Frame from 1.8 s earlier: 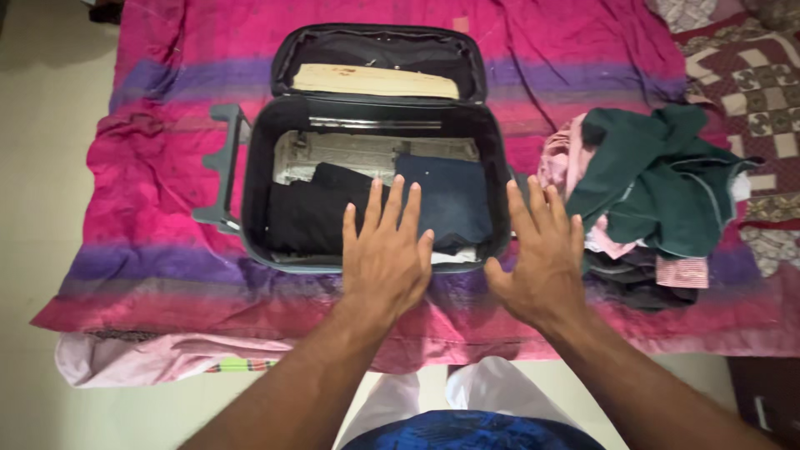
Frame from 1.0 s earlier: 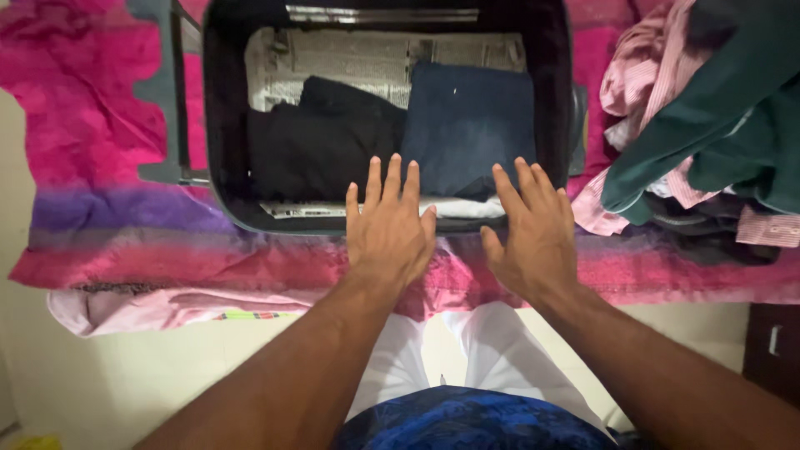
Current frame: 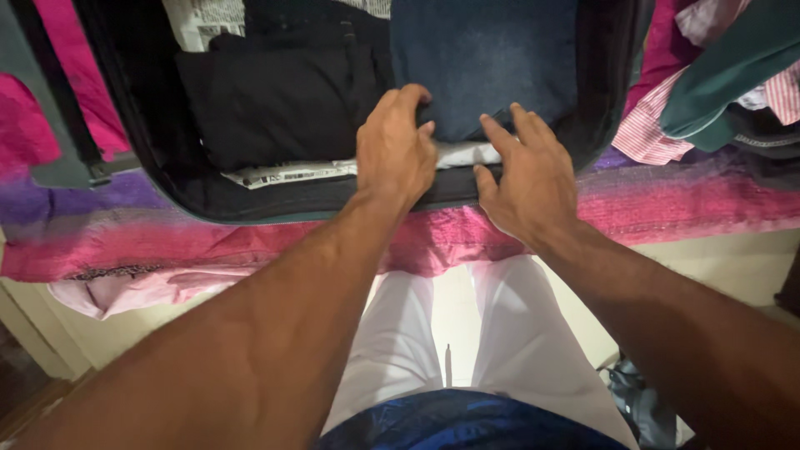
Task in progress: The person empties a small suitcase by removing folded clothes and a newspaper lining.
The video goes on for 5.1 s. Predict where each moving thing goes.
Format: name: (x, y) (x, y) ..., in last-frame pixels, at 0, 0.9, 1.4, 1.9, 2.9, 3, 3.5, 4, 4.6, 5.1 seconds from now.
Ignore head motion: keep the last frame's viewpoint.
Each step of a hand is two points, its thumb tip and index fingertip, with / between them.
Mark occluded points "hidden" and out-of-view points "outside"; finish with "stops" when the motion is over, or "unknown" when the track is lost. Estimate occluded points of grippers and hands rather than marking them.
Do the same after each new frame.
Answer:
right hand: (478, 169)/(487, 112) (711, 241)/(741, 45) unknown

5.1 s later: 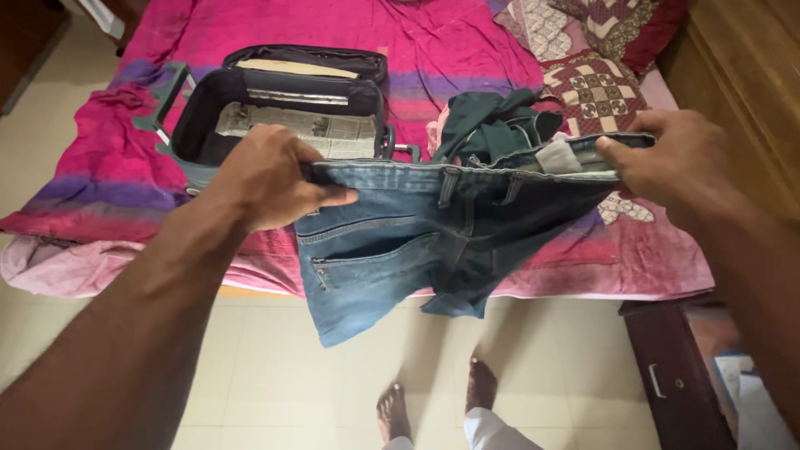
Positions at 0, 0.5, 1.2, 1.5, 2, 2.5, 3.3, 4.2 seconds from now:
blue denim jeans: (431, 238) (434, 250) (446, 217) (431, 251) (429, 257) (438, 269) (434, 322) (450, 306)
left hand: (347, 197)/(323, 195) (296, 168)/(283, 178) (253, 139)/(302, 66) (281, 193)/(339, 157) (329, 187)/(346, 177) (331, 231)/(360, 196) (312, 282)/(330, 255) (431, 204)/(459, 222)
right hand: (603, 148)/(617, 150) (586, 192)/(563, 200) (607, 218)/(563, 167) (602, 219)/(565, 170) (558, 219)/(537, 162) (557, 251)/(543, 187) (617, 312)/(572, 256) (490, 207)/(469, 94)

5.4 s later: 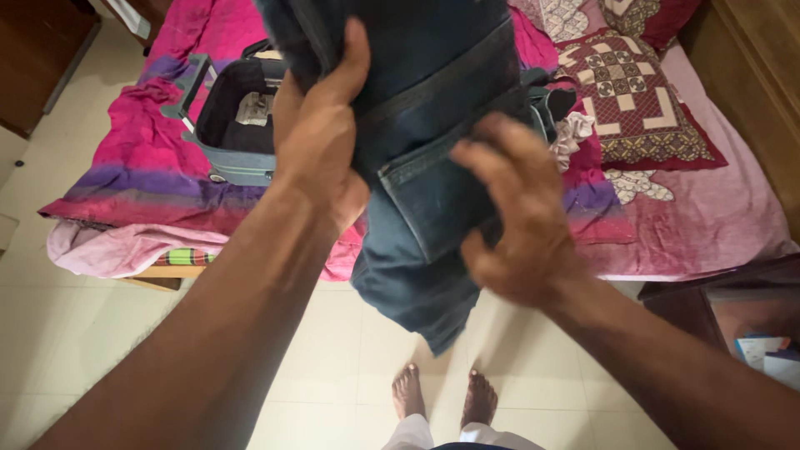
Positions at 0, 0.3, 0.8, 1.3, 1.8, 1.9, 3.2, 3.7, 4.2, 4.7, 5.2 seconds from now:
blue denim jeans: (419, 169) (410, 150) (427, 157) (442, 180) (435, 159) (434, 167) (459, 214) (478, 220) (475, 268) (544, 90) (532, 44)
left hand: (356, 27)/(359, 17) outside (422, 54)/(401, 34) (422, 100)/(396, 81) (401, 53)/(381, 62) (395, 46)/(376, 57) (484, 215)/(439, 124) (374, 193)/(393, 180) (433, 207)/(440, 215) outside outside
right hand: (484, 226)/(479, 159) (474, 265)/(483, 184) (458, 233)/(450, 225) (439, 282)/(455, 252) (480, 236)/(452, 223) (493, 201)/(475, 177) (503, 158)/(443, 158) (583, 109)/(484, 137) (537, 242)/(511, 225) outside outside

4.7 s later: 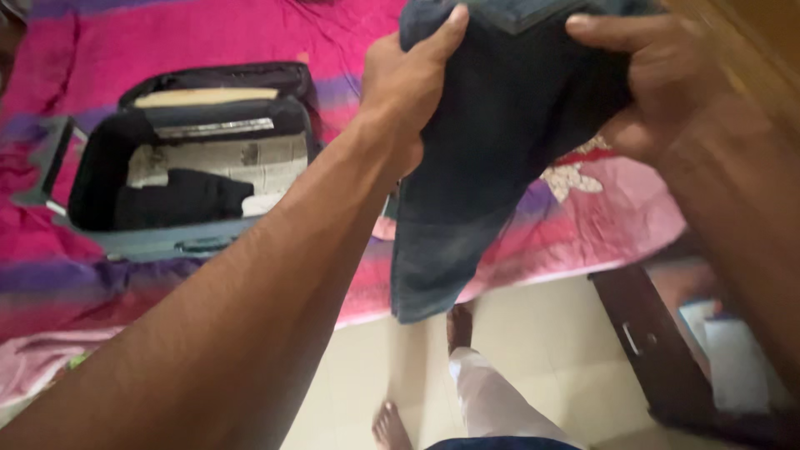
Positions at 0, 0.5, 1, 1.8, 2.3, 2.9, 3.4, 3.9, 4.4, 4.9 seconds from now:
blue denim jeans: (494, 131) (471, 74) (453, 180) stops
black shirt: (162, 207) (162, 207) (162, 207) (162, 207) (162, 207) (162, 207) (178, 210) (87, 175) (21, 176) (40, 136)
left hand: (462, 13)/(462, 33) outside (442, 137)/(408, 95) (245, 195)/(229, 156) (182, 234)/(171, 198) (178, 260)/(174, 230) (175, 262)/(170, 232) (157, 260)/(145, 209) (133, 203)/(145, 216) (7, 135)/(55, 134)
right hand: (573, 28)/(544, 18) outside (478, 151)/(502, 87) (287, 202)/(298, 145) (218, 248)/(232, 201) (238, 263)/(250, 234) (244, 243)/(255, 241) (155, 233)/(151, 219) (131, 238)/(101, 225) (175, 132)/(183, 102)

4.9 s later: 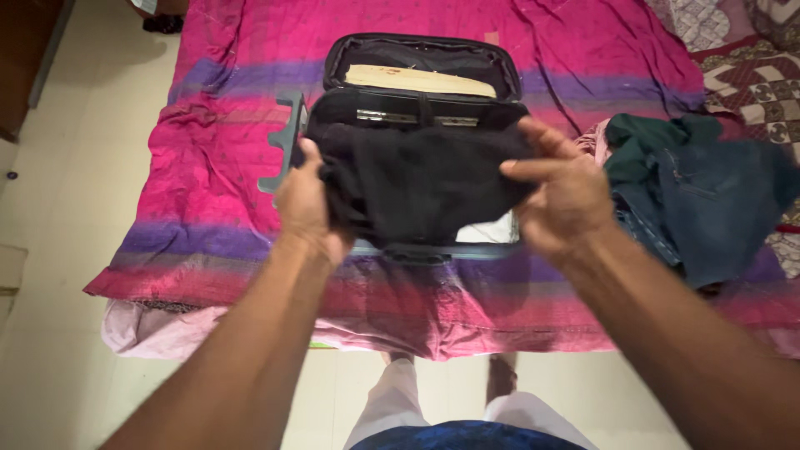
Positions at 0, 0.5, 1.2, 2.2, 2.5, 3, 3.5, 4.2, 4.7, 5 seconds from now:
black shirt: (419, 181) (634, 266) (673, 337) outside outside (735, 433) (798, 420) outside outside outside
left hand: (304, 138)/(347, 140) (490, 238)/(478, 247) (471, 201)/(489, 200) (581, 335)/(599, 297) (560, 333)/(549, 309) (732, 362)/(696, 329) (604, 422)/(563, 398) (670, 250)/(674, 211) outside outside
right hand: (510, 163)/(518, 121) (765, 181)/(702, 94) (778, 253)/(757, 238) outside outside (713, 313)/(737, 325) outside outside outside outside

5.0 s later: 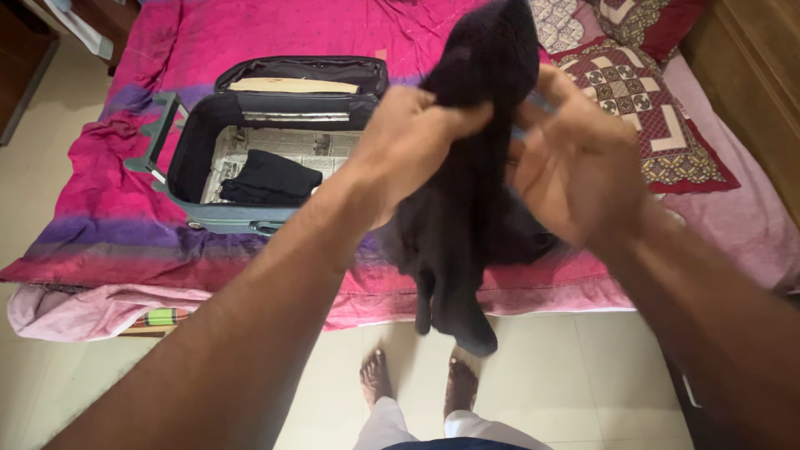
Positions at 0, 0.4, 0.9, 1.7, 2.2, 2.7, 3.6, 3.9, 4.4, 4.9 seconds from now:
black shirt: (465, 188) (431, 175) (464, 268) (478, 125) (453, 253) (471, 212) (573, 91) (508, 172) stops
left hand: (478, 110)/(482, 131) outside (392, 196)/(450, 224) (332, 216)/(391, 229) (440, 202)/(438, 181) (396, 154)/(423, 172) (530, 100)/(520, 50) (506, 116)/(495, 40) (391, 126)/(379, 69) (277, 190)/(272, 147)
right hand: (522, 138)/(502, 78) (453, 206)/(426, 221) (473, 169)/(457, 185) (540, 159)/(477, 168) (487, 241)/(493, 162) (542, 175)/(507, 173) (606, 83)/outside (561, 125)/(607, 33) (439, 150)/(471, 74) (301, 203)/(309, 152)

